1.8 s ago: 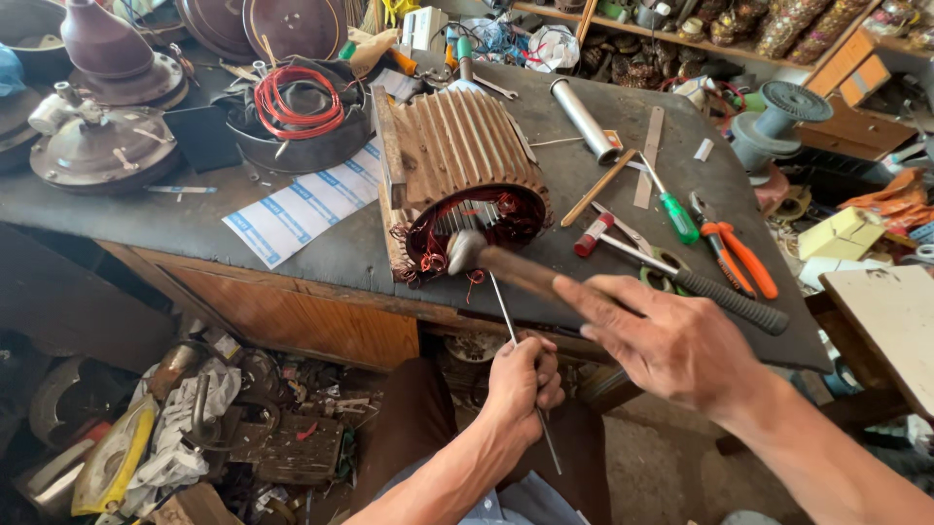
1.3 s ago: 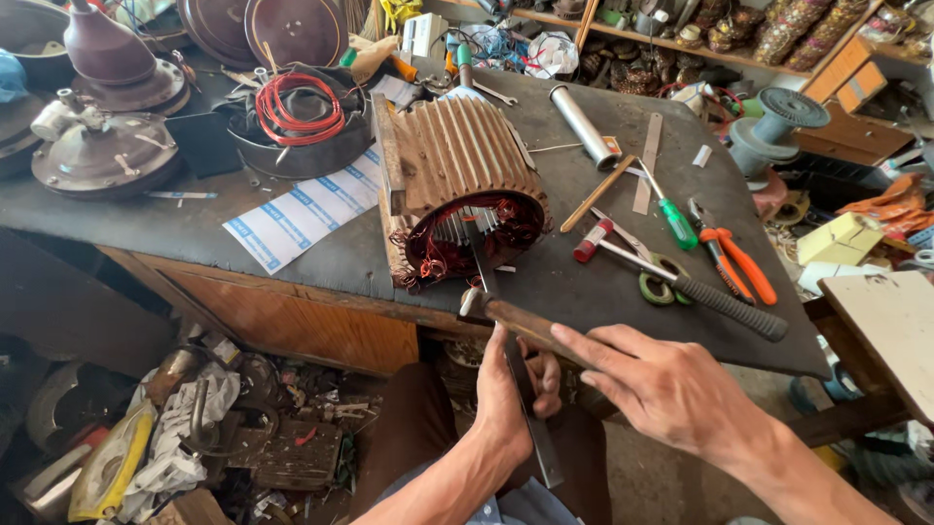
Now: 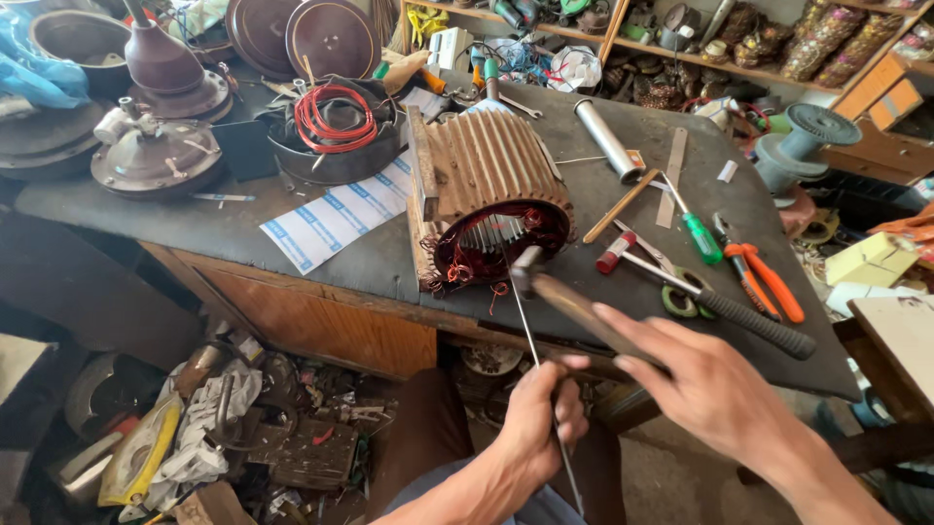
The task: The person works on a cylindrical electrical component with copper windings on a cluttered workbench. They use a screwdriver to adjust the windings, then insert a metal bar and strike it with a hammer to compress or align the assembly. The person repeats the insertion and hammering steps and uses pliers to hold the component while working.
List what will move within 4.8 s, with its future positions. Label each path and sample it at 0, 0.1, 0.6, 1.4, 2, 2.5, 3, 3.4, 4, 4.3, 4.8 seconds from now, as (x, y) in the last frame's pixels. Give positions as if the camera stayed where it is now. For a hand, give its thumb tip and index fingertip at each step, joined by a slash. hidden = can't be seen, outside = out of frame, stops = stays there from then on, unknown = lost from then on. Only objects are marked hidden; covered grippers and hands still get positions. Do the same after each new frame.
wooden-handled hammer: (581, 308) (617, 313) (663, 301) (664, 267) (643, 246) (622, 246) stops
long flat metal bar: (537, 365) (535, 376) (489, 414) (325, 227) hidden hidden (379, 241) stops
left hand: (559, 369)/(580, 366) (559, 392)/(578, 391) (529, 468)/(546, 468) (375, 304)/(384, 293) (384, 221)/(357, 201) (396, 213)/(396, 185) (404, 54)/(402, 52) (408, 50)/(406, 34) (447, 69)/(448, 69) (452, 73)/(453, 78) (472, 127)/(476, 113)
right hand: (621, 371)/(603, 301) (657, 382)/(650, 310) (690, 342)/(680, 302) (685, 249)/(693, 241) (650, 260)/(665, 235) (638, 268)/(653, 239) (645, 289)/(660, 259) (638, 279)/(655, 250) (638, 289)/(657, 252) (633, 281)/(653, 249) (617, 252)/(635, 220)

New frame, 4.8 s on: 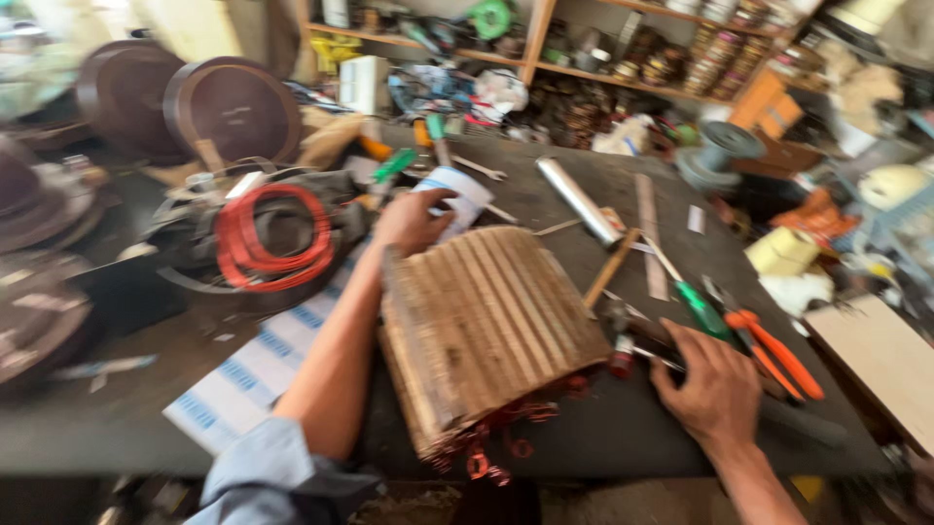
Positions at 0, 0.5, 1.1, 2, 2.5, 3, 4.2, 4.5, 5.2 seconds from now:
yellow-handled screwdriver: hidden hidden hidden (442, 244) (442, 244) (442, 244) (440, 253) (508, 189) (632, 508)
white and blue insulation paper sheet: (314, 321) (420, 180) (440, 204) (381, 253) (375, 262) (378, 260) (369, 259) (317, 370) (317, 370)
left hand: (453, 216)/(454, 196) (434, 211)/(439, 196) (451, 238)/(447, 192) (357, 164)/(370, 186) (325, 144)/(373, 175) (325, 144)/(370, 170) (354, 145)/(365, 186) (406, 176)/(401, 163) (418, 256)/(439, 249)
right hand: (656, 359)/(671, 321) (641, 346)/(658, 303) (654, 365)/(665, 324) (678, 404)/(681, 364) (678, 402)/(674, 363) (681, 365)/(682, 335) (444, 247)/(440, 251) (519, 178)/(521, 175) (620, 514)/(625, 484)

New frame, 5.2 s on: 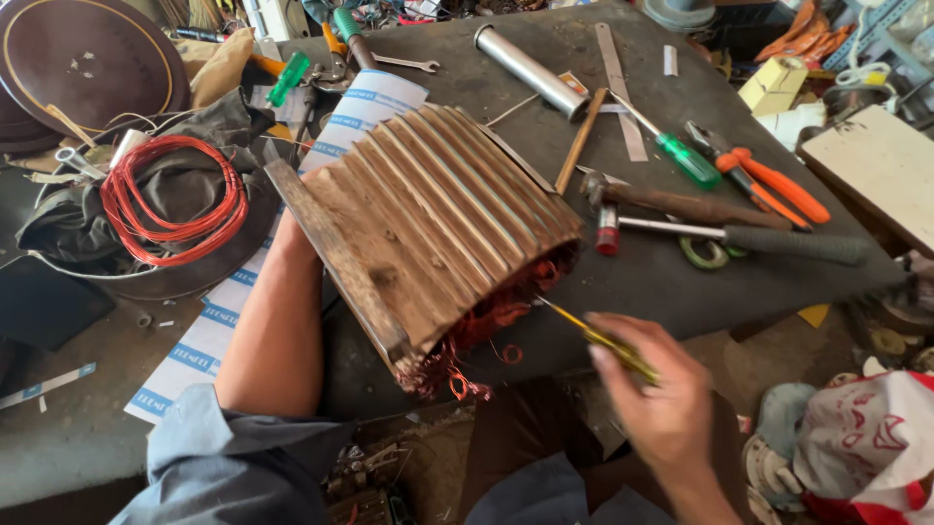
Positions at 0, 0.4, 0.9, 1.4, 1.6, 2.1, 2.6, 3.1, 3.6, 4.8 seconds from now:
ribbed motor stator with copper windings: (435, 241) (428, 239) (430, 233) (430, 234) (427, 241) (428, 236) (429, 237) (416, 242) (421, 238) (412, 230)
yellow-handled screwdriver: (606, 344) (533, 331) (527, 324) (509, 319) (510, 321) (529, 331) (520, 320) (520, 320) (536, 332) (514, 309)
left hand: (339, 161)/(362, 148) (326, 153)/(353, 135) (322, 145)/(351, 130) (326, 147)/(351, 131) (329, 149)/(351, 132) (324, 146)/(351, 132) (327, 149)/(353, 135) (325, 153)/(352, 137) (328, 146)/(351, 129) (321, 143)/(345, 128)
right hand: (601, 355)/(601, 326) (543, 349)/(536, 323) (522, 341)/(510, 309) (511, 321)/(516, 310) (508, 318)/(517, 306) (515, 325)/(538, 316) (544, 302)/(616, 243) (550, 288)/(590, 227) (546, 352)/(549, 315) (514, 318)/(515, 306)

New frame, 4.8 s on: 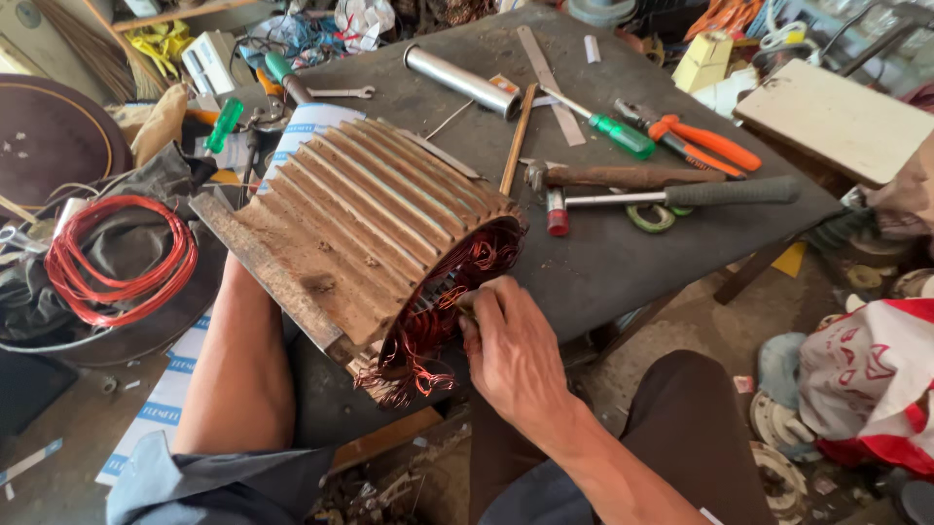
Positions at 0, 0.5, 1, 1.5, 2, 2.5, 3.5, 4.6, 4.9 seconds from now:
ribbed motor stator with copper windings: (372, 251) (368, 252) (389, 264) (414, 256) (439, 223) (461, 200) (481, 186) (493, 185) (496, 174)
yellow-handled screwdriver: (464, 306) (458, 309) (506, 315) (554, 322) (603, 329) (618, 304) (582, 263) (587, 254) (607, 255)
left hand: (272, 183)/(295, 164) (275, 186)/(297, 169) (251, 116)/(265, 100) (304, 203)/(327, 160) (399, 67)/(413, 88) (489, 30)/(467, 45) (555, 21)/(522, 24) (572, 16)/(535, 22) (560, 19)/outside
right hand: (471, 316)/(467, 304) (469, 320)/(466, 303) (473, 322)/(476, 305) (482, 330)/(476, 305) (588, 329)/(581, 302) (600, 305)/(596, 280) (564, 260)/(556, 238) (567, 249)/(558, 229) (582, 248)/(579, 226)

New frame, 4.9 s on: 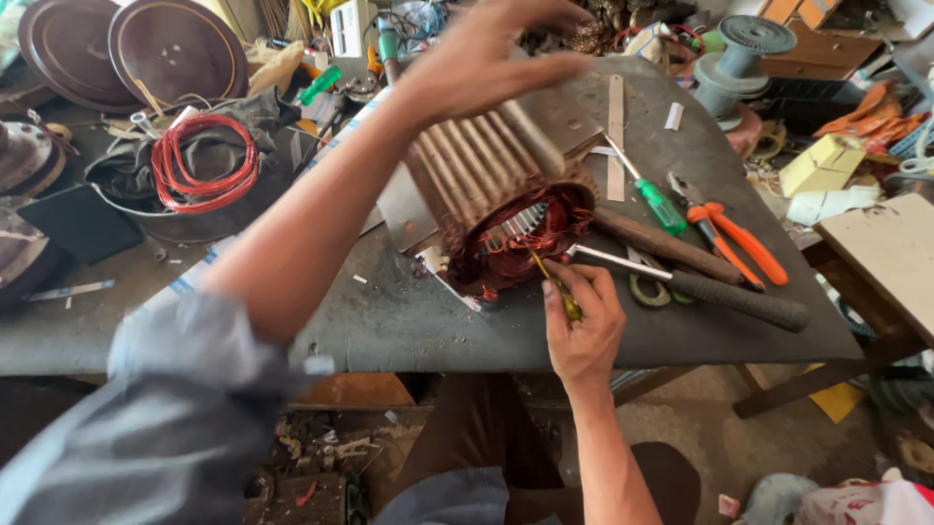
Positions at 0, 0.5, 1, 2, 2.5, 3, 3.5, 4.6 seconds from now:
ribbed motor stator with copper windings: (493, 187) (480, 172) (493, 176) (487, 168) (494, 196) (501, 185) (497, 167) (478, 169)
long flat metal bar: (240, 305) (240, 305) (240, 305) (240, 305) (240, 305) (240, 305) (325, 242) (394, 305)
yellow-handled screwdriver: (560, 292) (561, 298) (548, 305) (575, 257) (564, 259) (572, 256) hidden hidden
left hand: (577, 67)/(572, 17) (406, 167)/(338, 98) (418, 129)/(407, 75) (392, 138)/(366, 82) (369, 147)/(384, 144) (322, 314)/(300, 273) (356, 279)/(302, 228) (393, 312)/(366, 241)
right hand: (547, 280)/(552, 259) (551, 289)/(557, 268) (538, 295)/(543, 278) (575, 260)/(590, 228) (538, 233)/(589, 201) (546, 234)/(597, 208) (544, 231)/(596, 201) (540, 241)/(589, 202)

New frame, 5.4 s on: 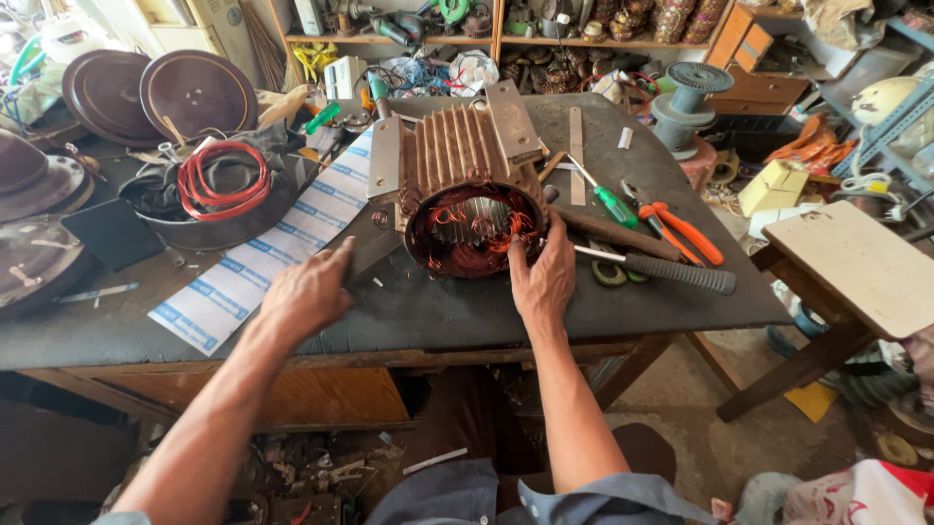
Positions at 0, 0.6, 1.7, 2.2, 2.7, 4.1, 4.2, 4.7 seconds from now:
long flat metal bar: (374, 254) (252, 128) (335, 60) (318, 40) (333, 60) (333, 83) stops
silver metal cylinder: hidden hidden hidden hidden (562, 108) (393, 224) (390, 242) (400, 229)
left hand: (339, 296)/(348, 237) (262, 228)/(280, 217) (364, 161)/(375, 141) (361, 154)/(373, 136) (365, 154)/(377, 137) stops
right hand: (513, 237)/(547, 209) (515, 234)/(553, 213) (576, 235)/(560, 216) (531, 135)/(534, 134) (600, 133)/(592, 137) (364, 274)/(369, 239) (361, 300)/(360, 268) (371, 281)/(374, 269)

